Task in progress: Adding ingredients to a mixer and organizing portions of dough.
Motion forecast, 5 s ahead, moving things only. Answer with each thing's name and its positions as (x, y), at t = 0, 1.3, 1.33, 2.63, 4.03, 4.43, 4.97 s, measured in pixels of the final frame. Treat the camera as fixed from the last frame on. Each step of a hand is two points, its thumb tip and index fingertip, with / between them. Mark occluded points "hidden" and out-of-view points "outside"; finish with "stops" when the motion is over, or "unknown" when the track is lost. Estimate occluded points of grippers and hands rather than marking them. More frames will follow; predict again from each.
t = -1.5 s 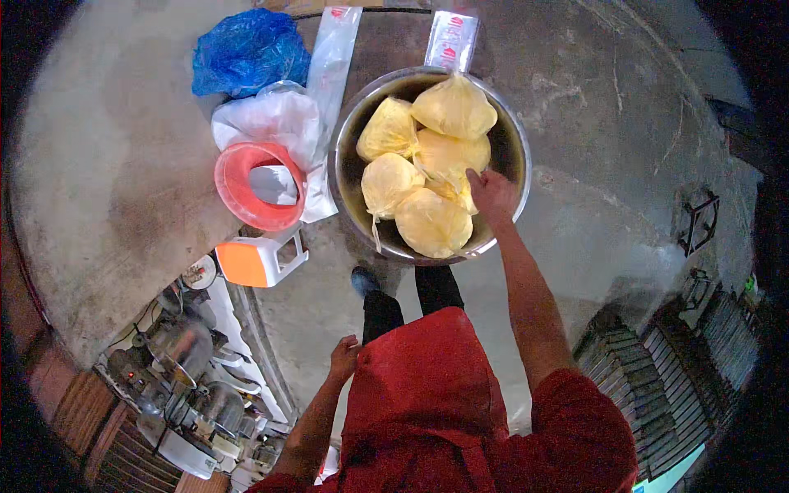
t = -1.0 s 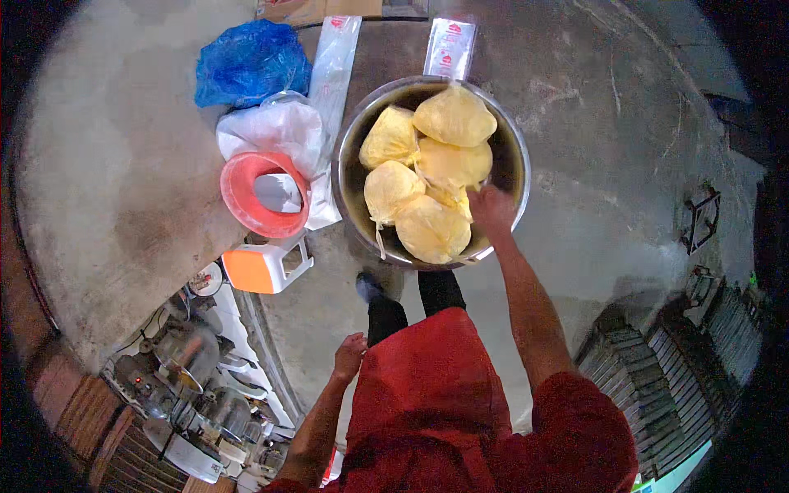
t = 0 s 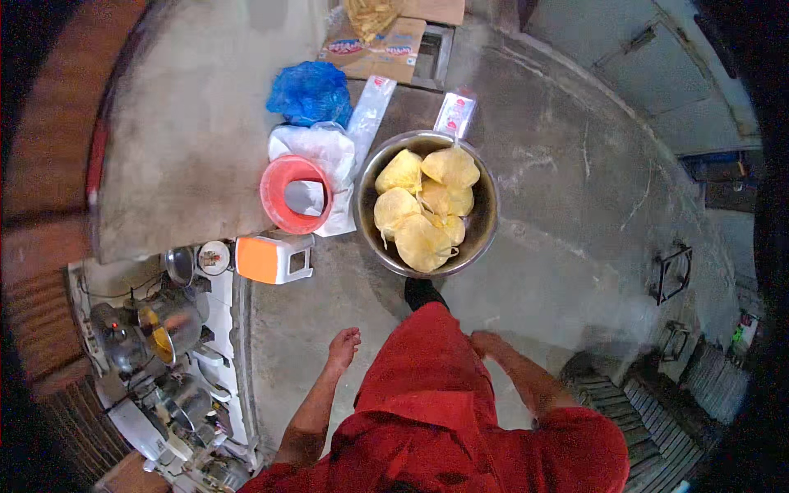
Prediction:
left hand: (357, 338)/(357, 330) (370, 419)/(371, 412) (371, 417)/(373, 411) (429, 332)/(428, 325) (474, 270)/(473, 269) (444, 259)/(444, 258) (444, 269)/(441, 276)
right hand: (470, 345)/(466, 335) (326, 466)/(313, 464) (359, 441)/(348, 435) (563, 338)/(566, 336) (583, 147)/(585, 145) (504, 131)/(501, 125) (461, 135)/(461, 133)

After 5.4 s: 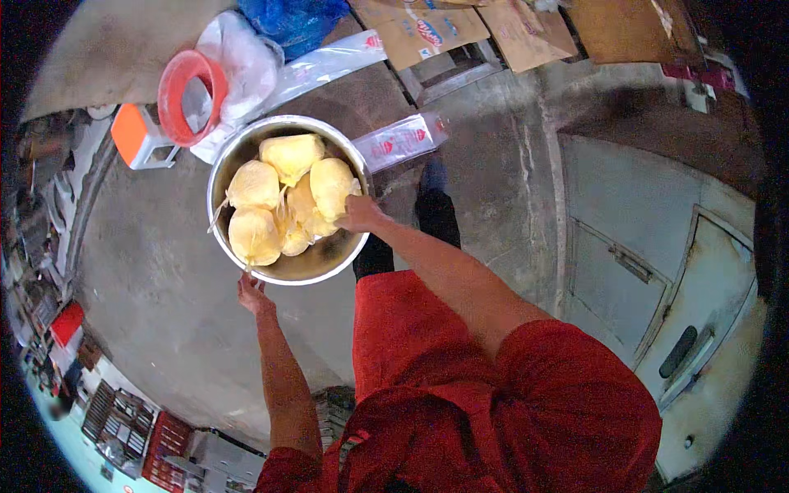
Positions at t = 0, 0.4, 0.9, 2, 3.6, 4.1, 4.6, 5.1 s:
tied bag of yellow dough: (333, 187) (332, 191) (447, 212) (558, 225) (551, 202) stops
tied bag of yellow dough: (254, 235) (253, 242) (345, 246) (532, 191) (547, 171) stops
tied bag of yellow dough: (309, 207) (309, 207) (309, 207) (309, 207) (309, 207) (309, 207) (309, 207) (325, 204)
left hand: (243, 275)/(245, 274) (232, 277)/(240, 283) (369, 305)/(351, 315) (554, 209)/(546, 197) (558, 180)/(556, 171) (340, 284)/(335, 281) (234, 226)/(227, 230) (273, 196)/(272, 194)
right hand: (338, 224)/(350, 212) (350, 241)/(366, 236) (456, 251)/(465, 256) (570, 236)/(569, 239) (533, 241)/(536, 236) (441, 229)/(441, 219) (304, 243)/(305, 236) (322, 256)/(333, 248)

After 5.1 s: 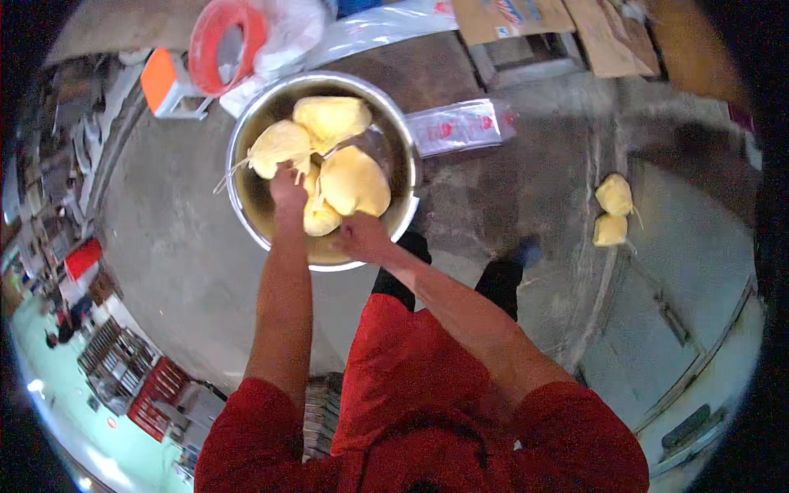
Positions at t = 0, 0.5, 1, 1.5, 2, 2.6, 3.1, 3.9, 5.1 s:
tied bag of yellow dough: (354, 182) (469, 227) (576, 255) (585, 260) (425, 215) (353, 165) (342, 181) stops
tied bag of yellow dough: (332, 120) (404, 170) (522, 215) (547, 206) (323, 221) (264, 183) stops
flattened ForVita cardboard box: (509, 16) (509, 16) (509, 16) (509, 16) (509, 16) (509, 16) (509, 16) (509, 16) outside
left hand: (293, 165)/(293, 162) (377, 183)/(363, 211) (499, 219)/(488, 230) (522, 245)/(510, 256) (336, 263)/(326, 268) (259, 210)/(257, 217) (330, 231)/(325, 227) (464, 107)/(462, 104) outside
right hand: (337, 246)/(352, 238) (477, 333)/(496, 332) (576, 292)/(580, 299) (584, 316)/(595, 316) (452, 327)/(469, 308) (385, 232)/(389, 214) outside unknown

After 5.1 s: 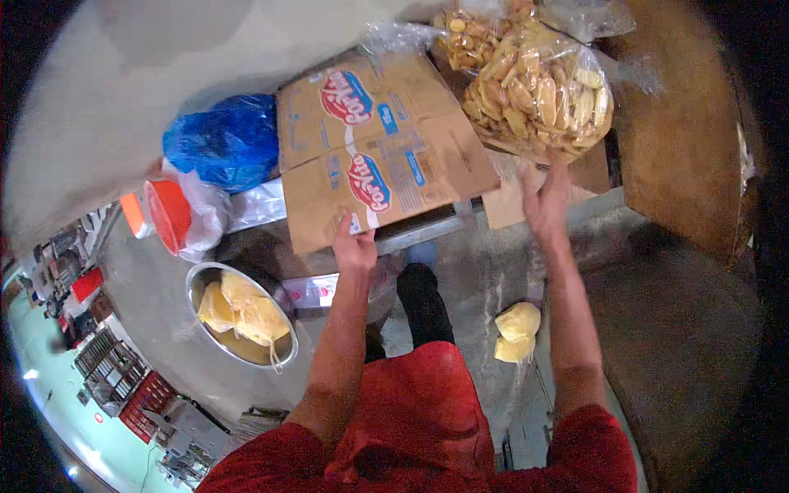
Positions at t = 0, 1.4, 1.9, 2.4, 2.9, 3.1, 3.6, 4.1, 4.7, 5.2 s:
flattened ForVita cardboard box: (376, 145) (335, 417) (397, 460) (402, 447) (387, 433) (391, 428) (387, 418) (404, 431) (404, 418) (446, 451)
left hand: (344, 212)/(345, 205) outside/(265, 491) outside outside outside outside outside outside outside outside
right hand: (525, 170)/(556, 148) outside outside outside outside outside outside outside outside outside

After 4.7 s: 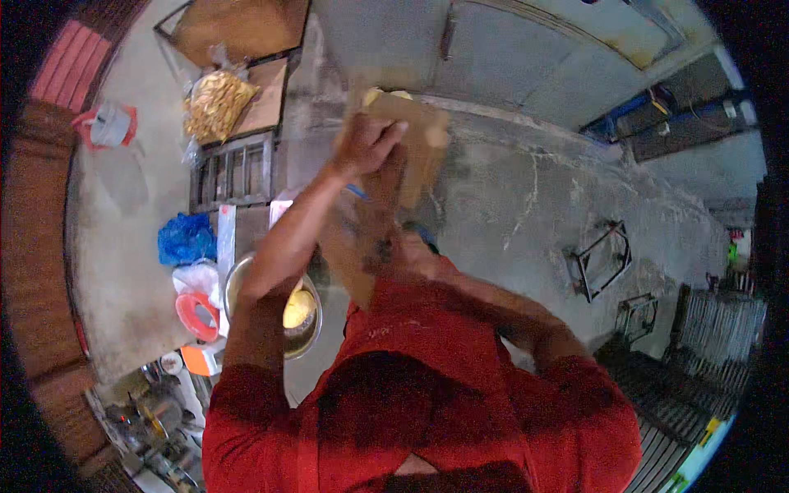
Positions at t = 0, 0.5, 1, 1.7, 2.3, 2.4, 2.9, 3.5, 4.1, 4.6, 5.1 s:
flattened ForVita cardboard box: (385, 191) (527, 183) (577, 151) (552, 143) (501, 151) stops
left hand: (400, 125)/(386, 133) (427, 163)/(424, 150) (333, 235)/(336, 237) (356, 237)/(355, 237) (468, 176)/(466, 177) (481, 162)/(478, 163) (450, 165)/(446, 162) (432, 228)/(433, 232) (473, 213)/(471, 214) (491, 287)/(493, 286) (453, 350)/(452, 349)
right hand: (377, 255)/(379, 221) (605, 240)/(606, 238) (606, 124)/(604, 129) (626, 128)/(623, 127) (567, 152)/(569, 145) (559, 182)/(559, 178) (580, 233)/(581, 239) (572, 178)/(573, 178) (576, 182)/(574, 184) (557, 151)/(557, 151) (504, 188)/(502, 185)

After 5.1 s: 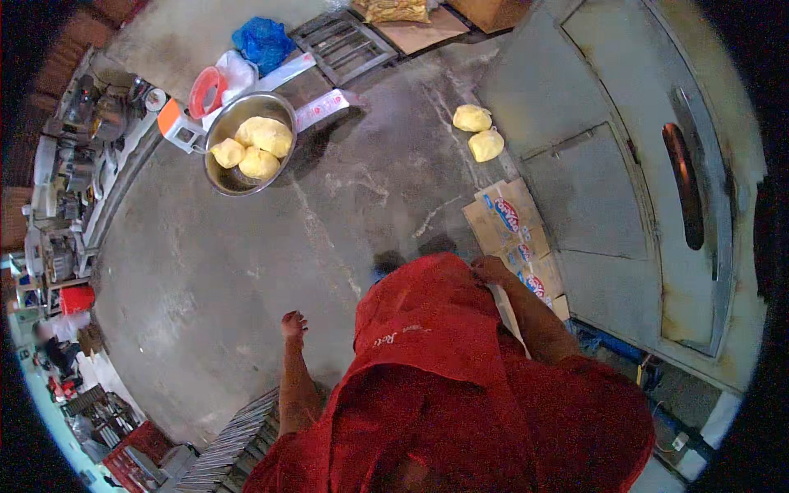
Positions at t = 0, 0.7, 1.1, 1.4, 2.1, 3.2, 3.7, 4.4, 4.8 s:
tied bag of yellow dough: (486, 145) (486, 145) (486, 145) (486, 145) (492, 141) (413, 121) (475, 161) (521, 184) (539, 186)
tied bag of yellow dough: (471, 118) (471, 118) (471, 118) (471, 118) (482, 114) (422, 94) (482, 125) (527, 141) (534, 144)
flattened ForVita cardboard box: (518, 250) (518, 250) (518, 250) (500, 244) (518, 244) (524, 210) (531, 210) stops
left hand: (297, 311)/(299, 311) (425, 169)/(421, 166) (485, 138)/(486, 122) (485, 114)/(487, 104) (491, 121)/(491, 122) (413, 86)/(409, 85) (476, 120)/(471, 124) (541, 129)/(537, 132) (550, 135)/(545, 138)
right hand: (473, 270)/(475, 267) (469, 243)/(469, 245) (480, 208)/(474, 212) (466, 218)/(455, 220) (483, 219)/(480, 219) (467, 170)/(465, 170) (468, 132)/(481, 126) (546, 171)/(544, 174) (551, 172)/(552, 174)

